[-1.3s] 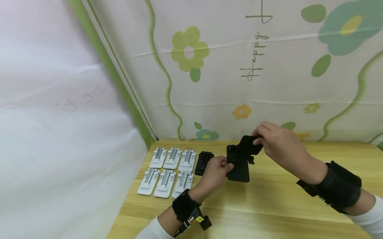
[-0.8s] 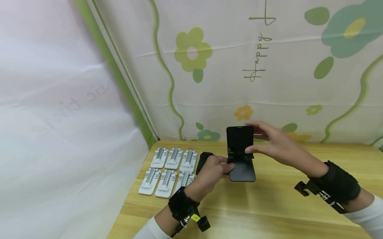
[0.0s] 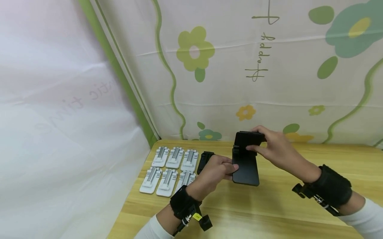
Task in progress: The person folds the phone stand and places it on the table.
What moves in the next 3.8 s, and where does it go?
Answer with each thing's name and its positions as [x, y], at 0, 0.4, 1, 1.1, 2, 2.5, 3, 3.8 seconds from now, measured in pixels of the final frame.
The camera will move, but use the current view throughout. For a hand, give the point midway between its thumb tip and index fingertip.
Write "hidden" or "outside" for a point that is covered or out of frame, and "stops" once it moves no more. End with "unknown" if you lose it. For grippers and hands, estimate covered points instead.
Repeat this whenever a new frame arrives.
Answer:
black folding phone stand: [245, 159] [238, 159] [227, 155] [227, 154] [233, 156] [234, 160] [231, 161] hidden
left hand: [239, 168] [231, 169] [225, 157] [225, 157] [225, 154] [228, 156] [231, 168] unknown
right hand: [249, 142] [250, 143] [234, 169] [234, 167] [242, 156] [244, 165] [240, 170] unknown

